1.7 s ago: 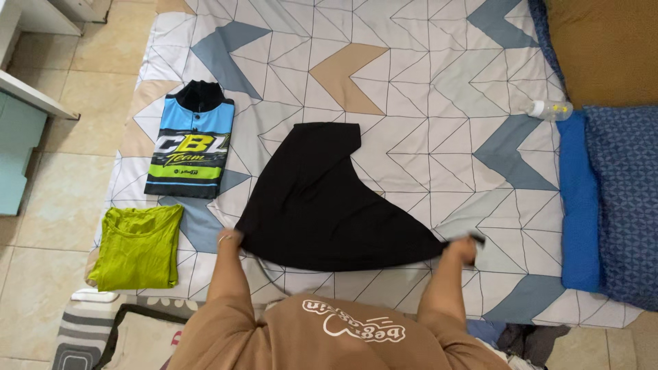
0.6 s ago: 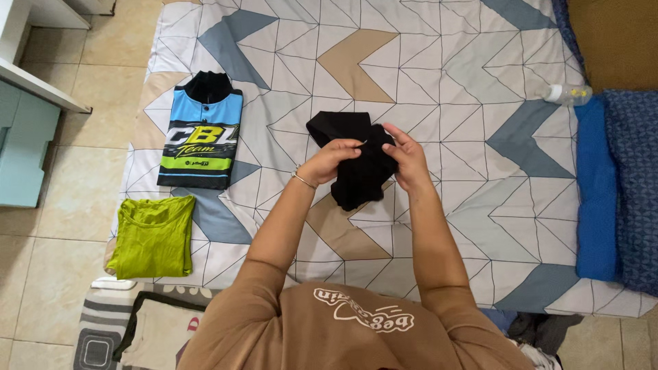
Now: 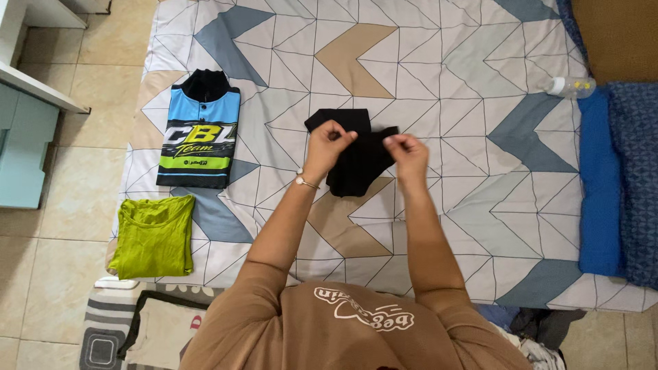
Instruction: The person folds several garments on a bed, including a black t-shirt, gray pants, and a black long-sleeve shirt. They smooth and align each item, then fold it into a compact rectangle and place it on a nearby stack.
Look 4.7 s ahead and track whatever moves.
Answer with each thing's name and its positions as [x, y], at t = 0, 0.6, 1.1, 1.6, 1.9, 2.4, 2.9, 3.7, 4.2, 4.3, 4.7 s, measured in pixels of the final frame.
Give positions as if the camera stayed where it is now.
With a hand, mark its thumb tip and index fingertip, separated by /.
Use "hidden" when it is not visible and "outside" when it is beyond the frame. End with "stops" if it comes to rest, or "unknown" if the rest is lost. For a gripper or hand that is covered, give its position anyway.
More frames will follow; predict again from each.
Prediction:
plain black garment: [355, 156] [353, 166] [365, 158] [355, 166] [353, 169] [354, 168] [355, 167] [353, 137] [346, 137] [332, 129] [351, 122]
left hand: [354, 135]/[343, 140] [362, 154]/[369, 152] [353, 145]/[358, 136] [368, 155]/[367, 149] [365, 151]/[365, 146] [365, 149]/[367, 138] [367, 144]/[367, 138] [345, 88]/[345, 83] [324, 81]/[323, 76] [269, 65]/[268, 63] [228, 78]/[228, 76]
right hand: [388, 140]/[389, 138] [391, 141]/[377, 139] [429, 117]/[434, 114] [370, 139]/[378, 135] [375, 146]/[377, 139] [374, 151]/[374, 144] [375, 146]/[372, 141] [379, 154]/[385, 156] [348, 184]/[359, 175] [377, 174]/[385, 167] [454, 145]/[459, 137]

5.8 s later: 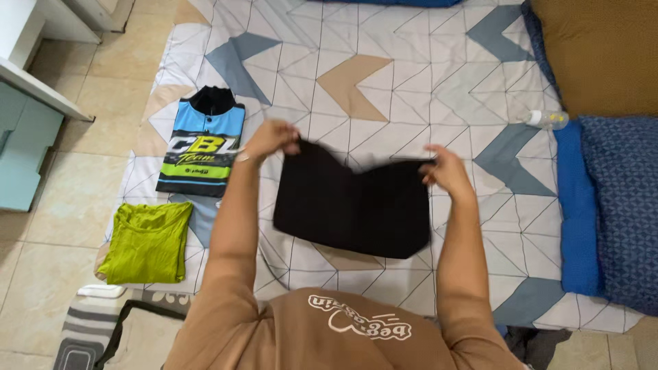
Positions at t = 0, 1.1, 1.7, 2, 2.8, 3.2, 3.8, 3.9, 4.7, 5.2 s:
plain black garment: [353, 206] [356, 154] [355, 168] [352, 177] [358, 175] [358, 154] [359, 153] [359, 153] [385, 173] [365, 82]
left hand: [286, 129]/[290, 128] [293, 207]/[287, 197] [286, 225]/[279, 218] [287, 226]/[285, 223] [320, 211]/[313, 207] [351, 214]/[352, 204] [354, 207]/[355, 202] [355, 204]/[355, 199] [330, 131]/[328, 123] [335, 51]/[335, 52]
right hand: [435, 170]/[431, 153] [410, 229]/[409, 222] [403, 252]/[404, 251] [398, 249]/[399, 251] [385, 222]/[392, 222] [364, 209]/[359, 201] [362, 205]/[371, 199] [356, 213]/[369, 201] [461, 165]/[462, 156] [442, 72]/[450, 67]

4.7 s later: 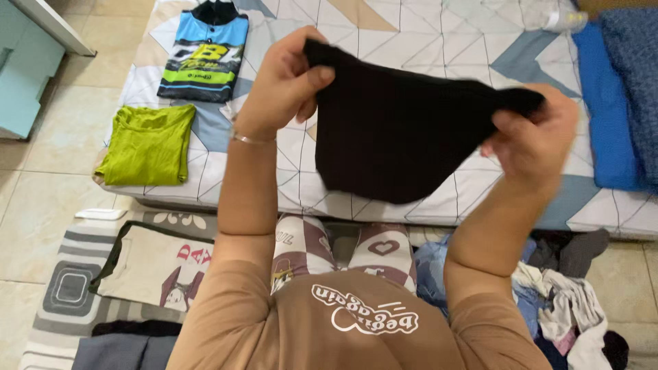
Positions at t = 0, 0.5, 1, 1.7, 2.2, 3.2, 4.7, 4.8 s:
plain black garment: [396, 125] [373, 6] [350, 95] [347, 146] [467, 17] [344, 153] [344, 172] [343, 168]
left hand: [329, 74]/[326, 63] outside [324, 154]/[321, 147] [328, 165]/[324, 156] unknown
right hand: [489, 114]/[491, 102] outside [388, 160]/[389, 155] [381, 167]/[380, 165] [452, 17]/[457, 24] [382, 246]/[375, 241] [370, 212]/[364, 208] [373, 174]/[371, 168]

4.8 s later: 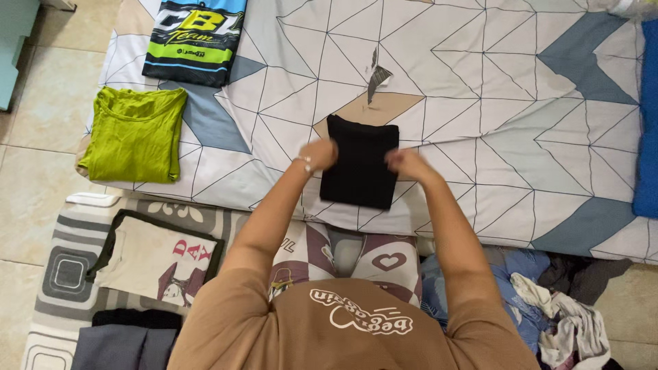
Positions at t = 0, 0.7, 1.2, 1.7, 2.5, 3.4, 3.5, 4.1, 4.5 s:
plain black garment: [361, 162] [360, 158] [327, 182] [245, 239] [201, 169] [201, 160] stops
blue leaf-print cloth: [509, 300] [509, 300] [509, 300] [509, 300] [509, 300] [509, 300] [509, 300] [509, 300] [449, 358]
left hand: [332, 161]/[329, 160] [343, 166]/[336, 166] [304, 190]/[306, 184] [224, 260]/[221, 249] [166, 187]/[167, 172] [224, 197]/[202, 172] [238, 196]/[219, 170] [348, 233]/[356, 207] [369, 286]/[389, 269]
right hand: [393, 171]/[392, 163] [370, 176]/[375, 173] [353, 188]/[355, 171] [271, 222]/[262, 205] [231, 178]/[233, 152] [315, 202]/[322, 179] [331, 209]/[341, 187] [415, 298]/[442, 287] [425, 359]/[444, 366]

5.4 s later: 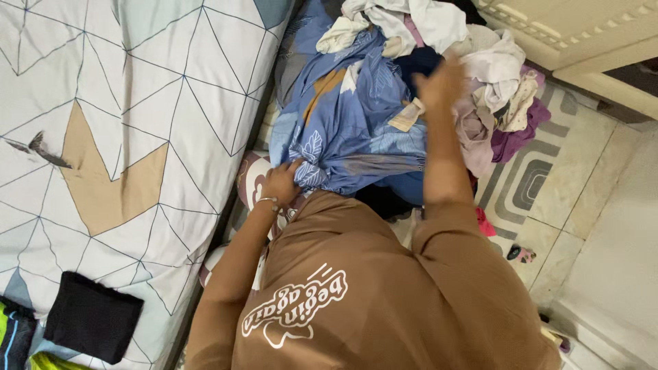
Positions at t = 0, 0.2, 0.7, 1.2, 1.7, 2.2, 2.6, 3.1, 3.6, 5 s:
black shirt with logo patches: [468, 10] [468, 10] [468, 10] [468, 10] [468, 10] [468, 10] [468, 10] [409, 36] outside [198, 136]
blue leaf-print cloth: [344, 118] [351, 118] [315, 155] stops
bunch of white and pale pink clothes: [488, 90] [480, 92] [309, 77] [235, 173] [234, 168] [235, 165] [234, 179] [253, 149] [284, 76] [348, 112]
cream bra: [408, 115] [408, 115] [426, 66] [420, 87] [463, 84] [459, 97] stops
off-white garment: [416, 18] [416, 18] [416, 18] [416, 18] [416, 18] [416, 18] [390, 24] [355, 44] [308, 32] [303, 76]
left hand: [299, 187]/[302, 157] [300, 188]/[301, 155] [257, 146]/[256, 129] [198, 149]/[214, 124] [201, 145]/[218, 122] [216, 144]/[231, 125] [223, 155]/[238, 139] [252, 124]/[270, 109] [323, 86]/[320, 71] [137, 121]/[154, 99]
right hand: [416, 81]/[444, 57] [449, 113]/[475, 103] [329, 109]/[328, 88] [297, 95]/[290, 86] [420, 90]/[441, 67] [431, 58]/[468, 35] [408, 66]/[459, 52] [364, 104]/[375, 97] [332, 95]/[348, 76] [290, 136]/[287, 113]

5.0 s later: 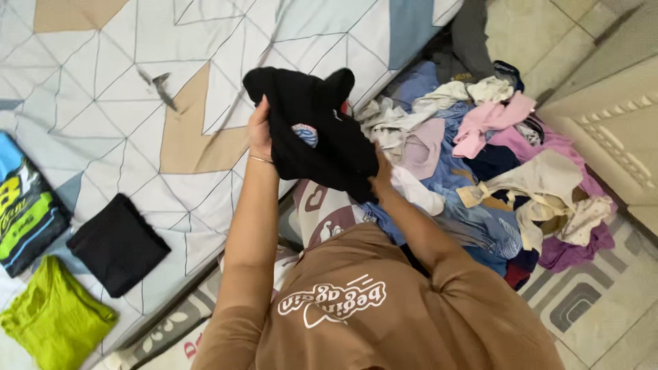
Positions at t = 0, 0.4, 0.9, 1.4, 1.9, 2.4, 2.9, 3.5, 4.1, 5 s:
black shirt with logo patches: [311, 128] [288, 136] [252, 131] [214, 137] [242, 121] [155, 68] [228, 93] [211, 104] [197, 98] [253, 143]
bunch of white and pale pink clothes: [416, 166] [415, 154] [413, 149] [399, 172] stops
off-white garment: [389, 121] [389, 121] [427, 101] [374, 130] stops
left hand: [267, 98]/[287, 89] [239, 105]/[259, 93] [198, 108]/[216, 92] [113, 157]/[132, 167] [201, 175]/[184, 176] [47, 175]/[20, 176] [189, 198]/[177, 200] [218, 197]/[217, 198] [121, 189]/[153, 158] [140, 168]/[152, 151]
right hand: [357, 165]/[364, 146] [378, 150]/[385, 129] [431, 125]/[452, 104] [241, 63]/[239, 50] [252, 121]/[255, 89] outside [297, 89]/[300, 94] [276, 99]/[282, 107] [216, 88]/[215, 70] [291, 179]/[275, 179]

